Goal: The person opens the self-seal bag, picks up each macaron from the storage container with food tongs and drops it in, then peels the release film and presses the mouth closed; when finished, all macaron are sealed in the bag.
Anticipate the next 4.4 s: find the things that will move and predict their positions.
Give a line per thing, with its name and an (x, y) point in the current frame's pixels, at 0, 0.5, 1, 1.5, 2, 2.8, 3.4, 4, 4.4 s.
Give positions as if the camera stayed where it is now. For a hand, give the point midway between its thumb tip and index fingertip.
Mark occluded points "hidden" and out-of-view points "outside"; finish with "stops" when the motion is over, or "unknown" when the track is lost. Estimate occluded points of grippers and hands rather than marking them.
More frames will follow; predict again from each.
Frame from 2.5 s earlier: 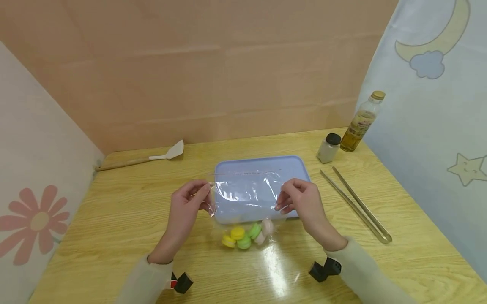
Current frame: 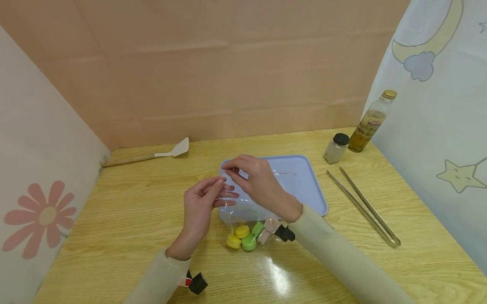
right hand: (226, 172) (226, 174) (225, 173) (226, 175) (224, 175) (225, 174) (225, 171) (230, 167) (236, 166)

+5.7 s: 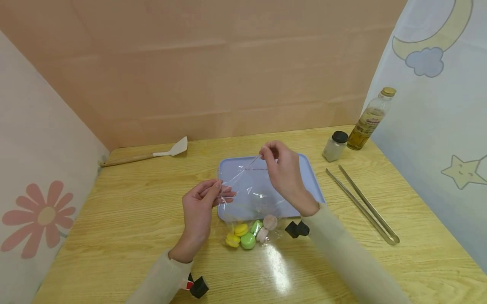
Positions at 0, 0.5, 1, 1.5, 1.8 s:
thin release film strip: (251, 167) (255, 167) (264, 161) (279, 153) hidden
right hand: (266, 150) (274, 139) (286, 128) (305, 113) unknown

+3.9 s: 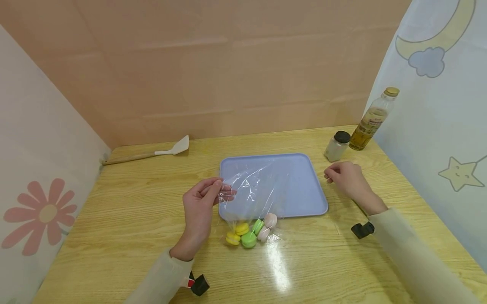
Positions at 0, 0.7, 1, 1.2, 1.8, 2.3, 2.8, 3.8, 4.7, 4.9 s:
thin release film strip: (330, 203) (332, 222) stops
right hand: (332, 172) (304, 169) (287, 179) (286, 180) (290, 179) (291, 178) (293, 179) stops

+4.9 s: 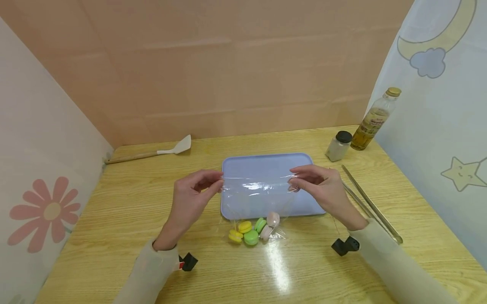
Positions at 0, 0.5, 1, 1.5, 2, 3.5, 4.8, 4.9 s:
left hand: (226, 182) (227, 181) (235, 187) (233, 185) (229, 185) (253, 189) (228, 188) (228, 188)
right hand: (298, 179) (295, 177) (287, 184) (288, 189) (300, 187) (272, 188) (302, 189) (303, 189)

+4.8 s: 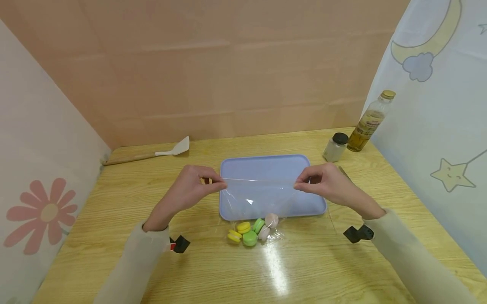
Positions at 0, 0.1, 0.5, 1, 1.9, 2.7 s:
clear self-seal bag of macarons: (255, 211) (255, 211) (254, 215) (247, 214) (181, 216) (182, 186)
left hand: (228, 189) (227, 189) (225, 198) (207, 207) (131, 203) (152, 164)
right hand: (301, 189) (302, 189) (303, 194) (295, 204) (221, 200) (209, 160)

